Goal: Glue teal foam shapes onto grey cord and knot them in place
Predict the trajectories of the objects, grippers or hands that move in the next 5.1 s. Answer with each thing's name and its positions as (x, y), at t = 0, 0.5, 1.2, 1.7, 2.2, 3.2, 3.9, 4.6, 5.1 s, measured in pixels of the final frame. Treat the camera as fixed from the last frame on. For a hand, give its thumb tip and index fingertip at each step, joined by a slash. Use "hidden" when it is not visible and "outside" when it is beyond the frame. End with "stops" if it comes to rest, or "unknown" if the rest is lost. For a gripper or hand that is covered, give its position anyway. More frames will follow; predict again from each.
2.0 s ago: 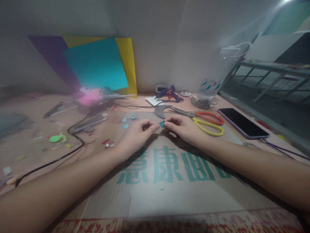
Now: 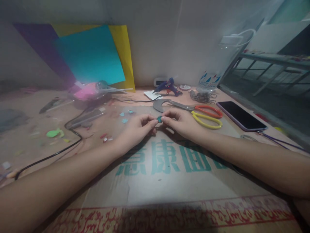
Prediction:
right hand: (162, 118)/(163, 121) (161, 116)/(162, 120) (162, 115)/(163, 123) (160, 118)/(163, 120) (160, 119)/(163, 121) (160, 118)/(163, 121) (160, 118)/(162, 120) (162, 115)/(160, 121) (165, 110)/(168, 116)

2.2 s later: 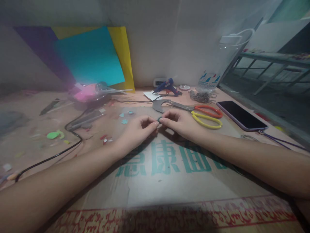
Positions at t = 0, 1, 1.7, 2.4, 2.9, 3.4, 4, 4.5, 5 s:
left hand: (160, 123)/(157, 130) (159, 121)/(157, 124) (159, 122)/(156, 125) (159, 124)/(156, 127) (158, 122)/(154, 124) (158, 122)/(154, 124) (157, 117)/(157, 124) (158, 123)/(159, 124) (158, 121)/(156, 125)
right hand: (159, 119)/(162, 122) (159, 119)/(163, 122) (159, 119)/(161, 120) (161, 115)/(159, 122) (164, 111)/(168, 116) (161, 115)/(161, 118) (161, 117)/(163, 120) stops

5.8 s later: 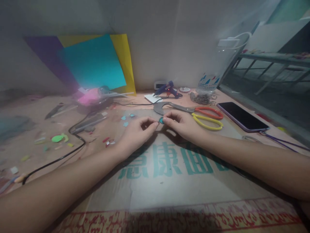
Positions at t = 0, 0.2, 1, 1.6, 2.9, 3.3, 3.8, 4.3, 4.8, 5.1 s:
small teal foam shape: (161, 120) (161, 121) (159, 122) (160, 124) (153, 116) (152, 114) (153, 114) (157, 117) (155, 120) (155, 121)
grey cord: hidden hidden hidden (164, 132) (193, 136) (191, 136) (191, 134) (192, 139) stops
scissors with red and yellow handles: (194, 111) (194, 111) (194, 111) (194, 111) hidden (201, 105) (192, 114) (188, 118) stops
left hand: (158, 124)/(158, 128) (157, 119)/(157, 127) (158, 121)/(156, 124) (159, 121)/(159, 125) (154, 116)/(151, 121) (154, 113)/(152, 120) (155, 113)/(155, 121) (158, 123)/(155, 126) (159, 127)/(159, 125) (160, 127)/(160, 125)

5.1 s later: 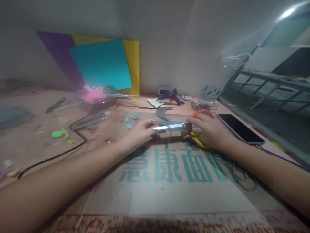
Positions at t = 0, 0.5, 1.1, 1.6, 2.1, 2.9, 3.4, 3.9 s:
small teal foam shape: (158, 125) (159, 121) (156, 118) (160, 120) (161, 124) (162, 124) (158, 119) (159, 120)
scissors with red and yellow handles: (188, 127) (191, 119) (195, 121) (196, 121) (193, 125) (193, 125) (197, 122) (205, 127)
left hand: (163, 132)/(163, 130) (162, 122)/(159, 127) (159, 118)/(155, 124) (159, 121)/(157, 126) (163, 125)/(158, 130) (164, 126)/(158, 129) (157, 119)/(155, 124) (155, 121)/(154, 122)
right hand: (187, 133)/(186, 122) (186, 128)/(190, 117) (193, 126)/(193, 115) (192, 125)/(195, 115) (189, 131)/(191, 119) (189, 130)/(193, 119) (191, 127)/(195, 115) (208, 139)/(203, 131)

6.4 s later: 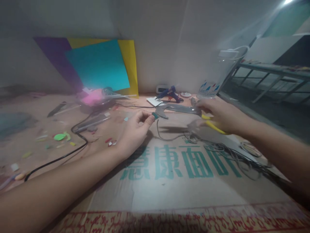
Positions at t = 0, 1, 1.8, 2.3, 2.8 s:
left hand: (154, 116)/(152, 120) (158, 119)/(154, 126) (157, 120)/(155, 127) (158, 120)/(154, 127) (156, 118)/(154, 124)

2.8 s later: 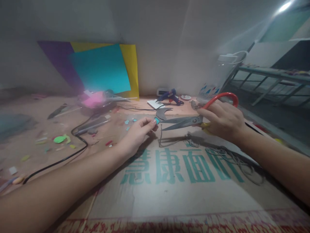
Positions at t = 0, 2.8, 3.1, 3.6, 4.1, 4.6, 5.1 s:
small teal foam shape: (157, 120) (162, 128) (161, 127) (161, 126) stops
scissors with red and yellow handles: (199, 120) (193, 125) (193, 124) stops
blue hot glue gun: (170, 96) (170, 96) (170, 96) (170, 96) (173, 93) (200, 110) (193, 131)
left hand: (158, 121)/(155, 127) (163, 128)/(158, 133) (163, 128)/(158, 133) (162, 126)/(158, 132) (162, 127)/(158, 133) (159, 126)/(155, 131) (159, 126)/(155, 131)
right hand: (197, 121)/(198, 113) (196, 125)/(193, 124) (186, 117)/(188, 120) (173, 104)/(175, 99) (173, 101)/(175, 100) (189, 117)/(186, 119) (187, 138)/(186, 136)

